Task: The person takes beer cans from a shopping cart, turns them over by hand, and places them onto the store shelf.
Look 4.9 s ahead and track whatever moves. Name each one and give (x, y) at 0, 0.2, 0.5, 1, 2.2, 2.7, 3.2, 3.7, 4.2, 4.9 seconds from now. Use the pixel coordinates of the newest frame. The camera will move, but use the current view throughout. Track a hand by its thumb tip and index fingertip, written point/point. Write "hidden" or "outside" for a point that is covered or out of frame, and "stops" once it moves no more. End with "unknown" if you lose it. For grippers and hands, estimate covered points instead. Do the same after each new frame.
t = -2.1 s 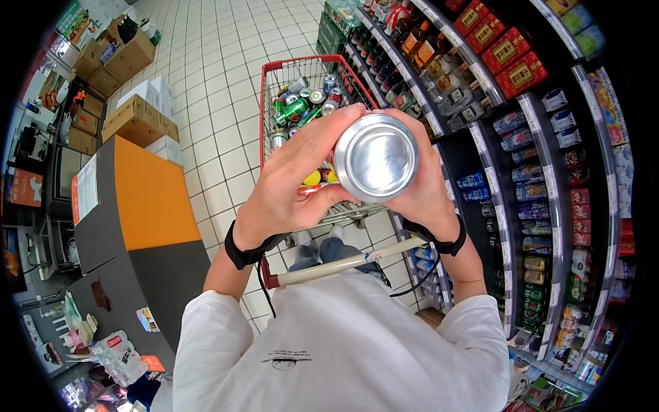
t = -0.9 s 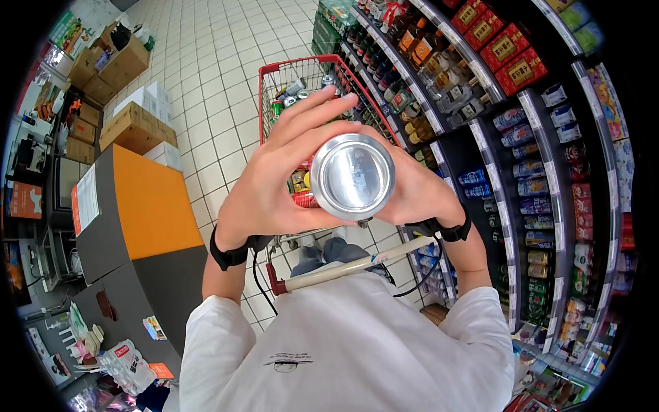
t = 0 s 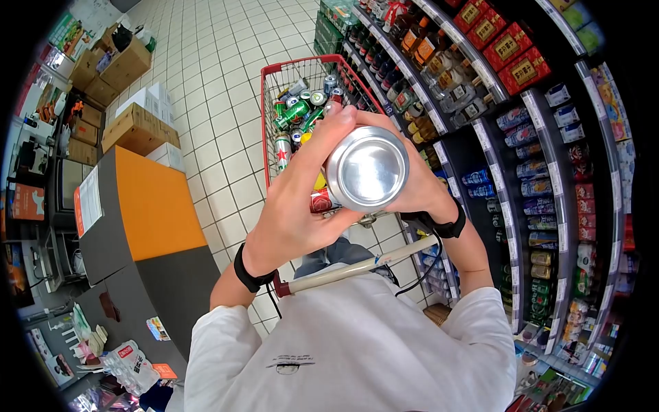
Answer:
red and white Budweiser can: (367, 169) (372, 172) (357, 135) (374, 138) (342, 145) (343, 144) (345, 144) (342, 144) (342, 142) (339, 124)
left hand: (369, 202)/(350, 119) (372, 198)/(357, 124) (376, 180)/(340, 96) (326, 135)/(300, 109) (293, 190)/(265, 177) (296, 192)/(263, 175) (290, 194)/(272, 193) (292, 192)/(274, 191) (297, 182)/(277, 186) (327, 142)/(296, 124)
right hand: (348, 199)/(345, 114) (355, 196)/(348, 113) (357, 186)/(361, 101) (360, 134)/(369, 125) (333, 152)/(341, 138) (336, 146)/(344, 141) (360, 136)/(369, 130) (353, 161)/(365, 158) (331, 147)/(346, 135) (340, 142)/(340, 106)

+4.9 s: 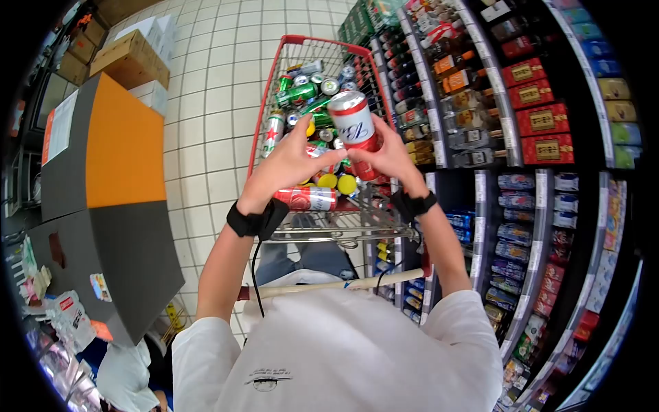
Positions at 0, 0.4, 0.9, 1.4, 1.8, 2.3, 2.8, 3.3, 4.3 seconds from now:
red and white Budweiser can: (355, 134) (373, 199) (336, 268) (310, 261) (325, 190) (312, 184) (297, 177) (290, 174) (336, 228)
left hand: (341, 155)/(309, 117) (379, 250)/(364, 142) (353, 298)/(311, 205) (340, 296)/(283, 197) (259, 228)/(248, 180) (240, 238)/(233, 207) (235, 249)/(227, 216) (240, 252)/(232, 218) (367, 300)/(362, 288)
right hand: (351, 154)/(363, 113) (368, 221)/(392, 150) (333, 263)/(363, 155) (329, 254)/(352, 161) (340, 216)/(342, 161) (317, 198)/(313, 162) (303, 191)/(301, 158) (293, 187)/(297, 158) (411, 253)/(415, 258)

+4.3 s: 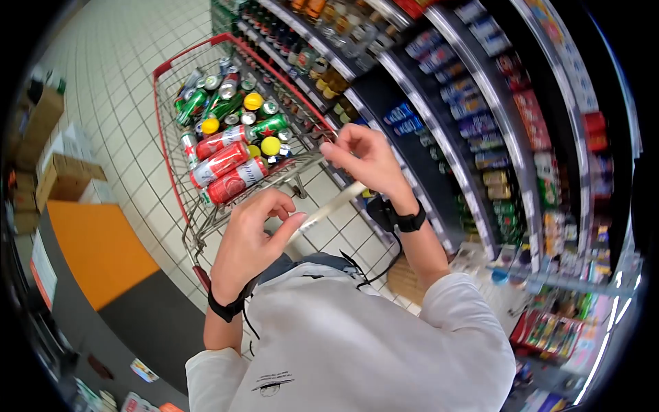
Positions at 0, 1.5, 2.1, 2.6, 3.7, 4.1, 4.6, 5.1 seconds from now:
red and white Budweiser can: hidden hidden (398, 170) (397, 169) (395, 163) (395, 182) (392, 198) (392, 189)
left hand: (298, 220)/(287, 210) (418, 217)/(416, 216) (395, 185)/(394, 178) (397, 173)/(400, 167) (385, 162)/(388, 150) (386, 186)/(397, 169) (381, 203)/(393, 190) (393, 179)/(403, 179)
right hand: (317, 149)/(330, 153) (427, 219)/(427, 230) (398, 191)/(397, 198) (393, 180)/(398, 176) (391, 163)/(402, 163) (392, 179)/(404, 186) (390, 200)/(405, 202) (391, 203)/(404, 205)

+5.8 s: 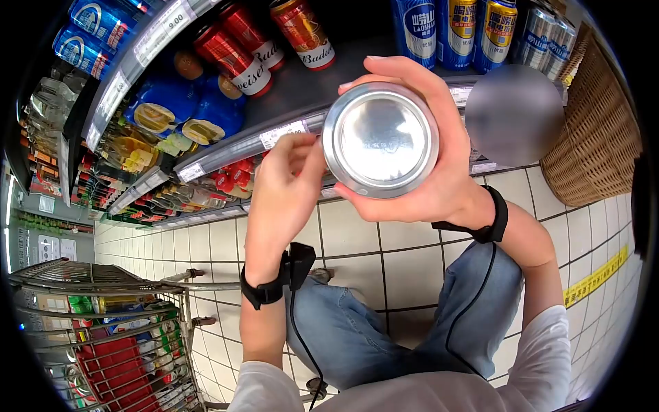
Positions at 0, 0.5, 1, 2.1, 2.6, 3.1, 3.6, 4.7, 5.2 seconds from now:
red and white Budweiser can: (379, 140) (354, 130) (375, 151) (368, 154) (353, 184) (371, 157) (377, 158) (277, 140) (284, 97)
left hand: (325, 146)/(314, 136) (358, 181)/(331, 119) (366, 204)/(343, 126) (363, 198)/(332, 115) (356, 199)/(332, 122) (346, 199)/(335, 115) (351, 200)/(332, 114) (269, 140)/(251, 112) (315, 159)/(265, 115)
right hand: (349, 191)/(379, 56) (337, 221)/(344, 58) (358, 213)/(340, 96) (325, 216)/(355, 81) (333, 247)/(325, 123) (326, 211)/(350, 89) (328, 214)/(355, 87) (315, 199)/(324, 106) (311, 173)/(330, 88)

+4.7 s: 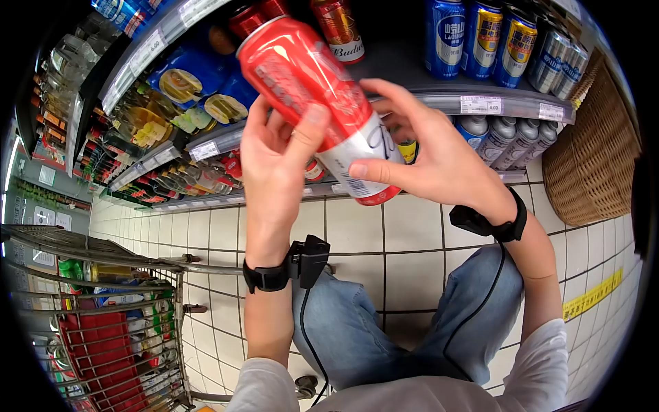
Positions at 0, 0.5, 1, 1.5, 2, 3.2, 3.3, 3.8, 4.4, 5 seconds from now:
red and white Budweiser can: (321, 111) (329, 74) (344, 81) (299, 54) (299, 53) (303, 46) (303, 45) stops
red and white Budweiser can: (248, 23) (248, 23) (248, 23) (248, 23) (248, 23) (248, 23) (248, 23) (259, 57) (278, 35) (318, 40)
left hand: (322, 105)/(298, 83) (359, 132)/(308, 89) (358, 146)/(331, 96) (308, 86)/(276, 54) (299, 68)/(274, 53) (292, 64)/(302, 53) (292, 63)/(302, 52) (255, 33)/(231, 8) (277, 40)/(246, 23) (292, 84)/(240, 57)
right hand: (357, 169)/(368, 87) (347, 150)/(376, 73) (365, 154)/(367, 76) (312, 87)/(315, 41) (300, 79)/(317, 52) (307, 78)/(309, 61) (306, 79)/(308, 62) (291, 100)/(288, 65) (307, 115)/(302, 89) (320, 101)/(319, 60)

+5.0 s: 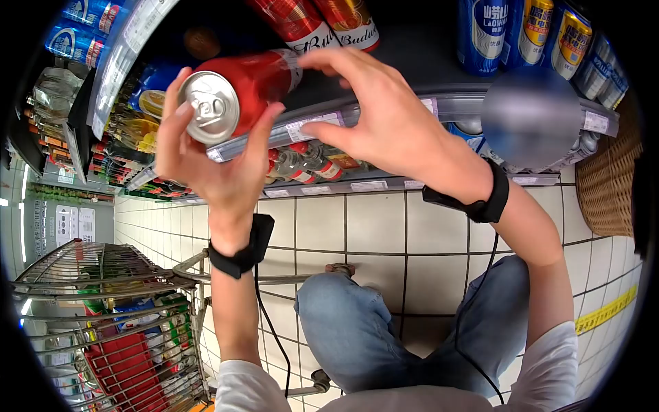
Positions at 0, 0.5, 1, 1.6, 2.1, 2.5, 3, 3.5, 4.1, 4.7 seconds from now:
red and white Budweiser can: (243, 91) (388, 144) (408, 185) (308, 194) (377, 193) (375, 187) (368, 183) (370, 207) (355, 161) (363, 148)
left hand: (278, 101)/(185, 96) (363, 136)/(319, 54) (422, 232)/(438, 166) (392, 205)/(246, 135) (419, 232)/(297, 129) (408, 217)/(306, 134) (405, 217)/(290, 134) (395, 315)/(298, 129) (343, 200)/(361, 142) (397, 225)/(282, 102)
right hand: (316, 121)/(310, 64) (377, 109)/(351, 93) (431, 95)/(382, 114) (387, 175)/(386, 88) (360, 213)/(359, 121) (364, 197)/(367, 102) (362, 204)/(359, 108) (360, 192)/(378, 108) (360, 171)/(332, 125) (388, 155)/(410, 46)

